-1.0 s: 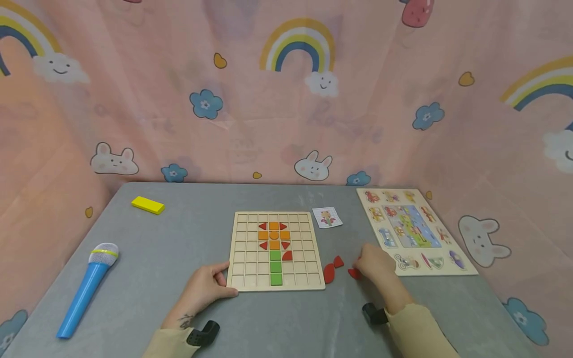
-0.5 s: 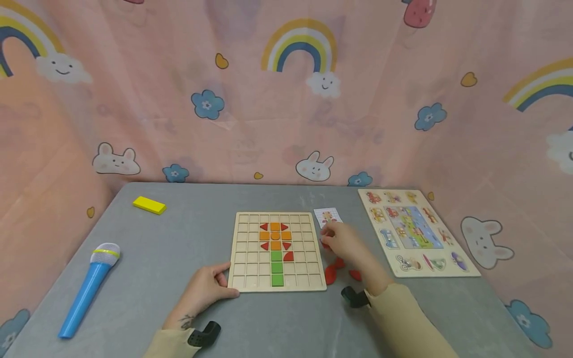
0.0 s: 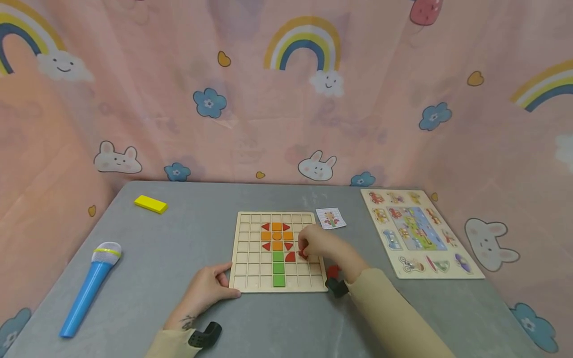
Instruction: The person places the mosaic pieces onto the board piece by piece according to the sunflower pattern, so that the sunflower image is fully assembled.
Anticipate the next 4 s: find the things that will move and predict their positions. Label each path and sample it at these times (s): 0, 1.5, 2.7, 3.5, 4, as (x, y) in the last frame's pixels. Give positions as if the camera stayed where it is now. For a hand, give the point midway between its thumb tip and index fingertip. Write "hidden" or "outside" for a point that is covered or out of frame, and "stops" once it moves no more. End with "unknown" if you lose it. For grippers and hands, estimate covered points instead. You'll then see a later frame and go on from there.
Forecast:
red quarter-circle mosaic piece: (342, 265) (342, 265) hidden (291, 266) (290, 268)
right hand: (311, 252) (311, 237) (331, 254) (301, 264) (300, 264)

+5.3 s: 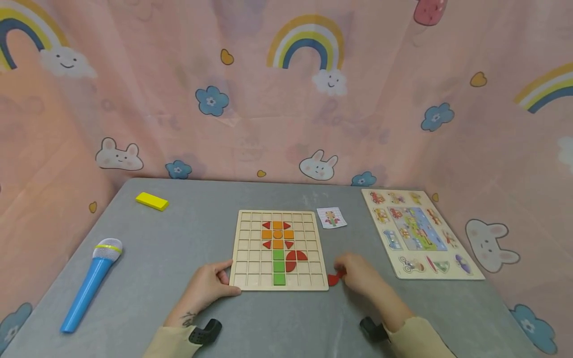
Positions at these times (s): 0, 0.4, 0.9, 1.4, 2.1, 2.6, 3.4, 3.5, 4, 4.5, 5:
red quarter-circle mosaic piece: (340, 272) (310, 246) (267, 253) stops
red quarter-circle mosaic piece: (359, 276) (359, 276) (359, 276) (359, 276) (358, 275) (358, 275) (260, 247) (255, 250) (254, 256) stops
right hand: (348, 274) (317, 249) (273, 249) (274, 254) (322, 239) (368, 276) (271, 246) (265, 248) (262, 254) stops

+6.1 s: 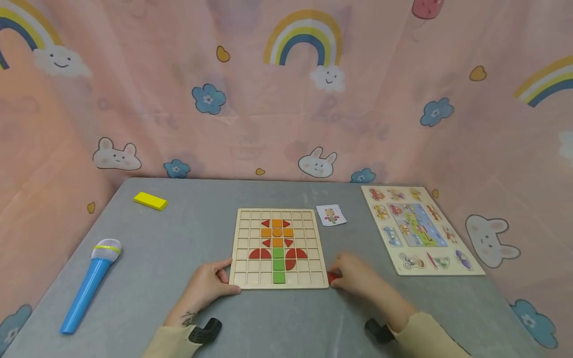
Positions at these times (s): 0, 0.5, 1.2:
red quarter-circle mosaic piece: (332, 277) (315, 255) hidden
right hand: (337, 279) (322, 259) unknown

